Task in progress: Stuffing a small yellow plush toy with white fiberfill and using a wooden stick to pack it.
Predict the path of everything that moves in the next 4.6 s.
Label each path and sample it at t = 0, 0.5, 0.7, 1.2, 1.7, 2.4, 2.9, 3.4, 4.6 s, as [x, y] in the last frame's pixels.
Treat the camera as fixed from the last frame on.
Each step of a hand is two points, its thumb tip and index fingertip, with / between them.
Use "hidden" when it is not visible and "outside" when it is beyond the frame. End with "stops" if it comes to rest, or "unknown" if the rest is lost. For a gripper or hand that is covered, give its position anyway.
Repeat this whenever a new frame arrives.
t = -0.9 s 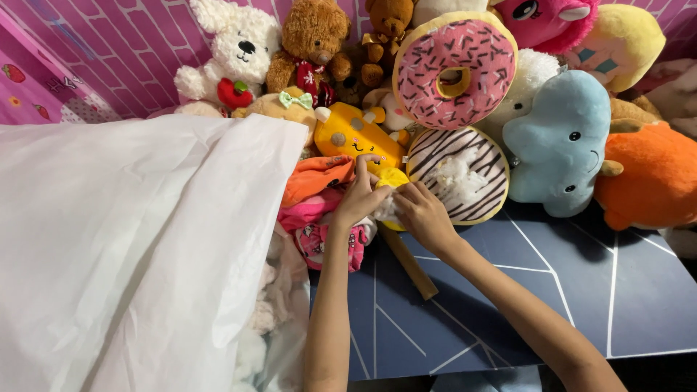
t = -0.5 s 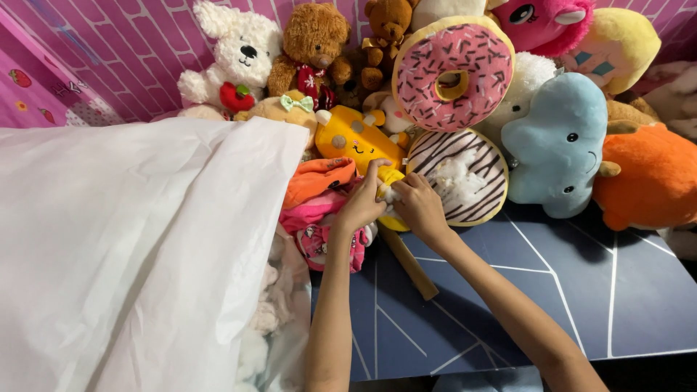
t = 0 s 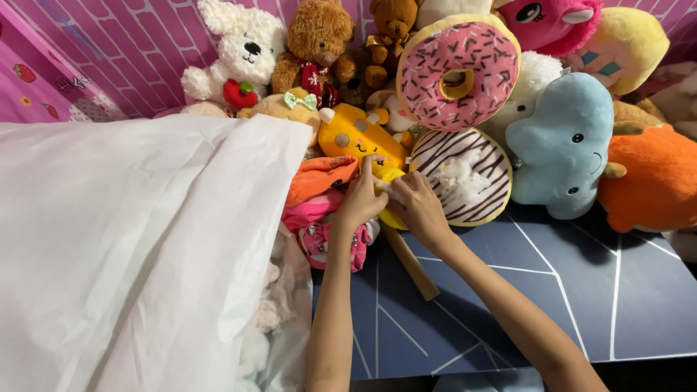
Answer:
small white fiberfill tuft: [384, 187] [383, 187] [396, 191] [398, 189] [394, 189] [402, 194] hidden hidden hidden
fluffy white fiberfill clump: [461, 179] [461, 179] [461, 179] [461, 179] [461, 179] [450, 179] [400, 196] hidden hidden
left hand: [381, 196]/[382, 162] [383, 193]/[383, 165] [381, 191]/[385, 164] [387, 193]/[392, 159] [385, 203]/[395, 163] [391, 199]/[393, 160] [383, 198]/[389, 163] [394, 209]/[397, 168] [387, 202]/[398, 164]
right hand: [390, 201]/[393, 189] [393, 193]/[398, 178] [391, 207]/[394, 183] [400, 197]/[402, 176] [398, 196]/[403, 180] [445, 190]/[434, 176] [405, 197]/[405, 187] [401, 192]/[396, 178] [399, 187]/[396, 178]

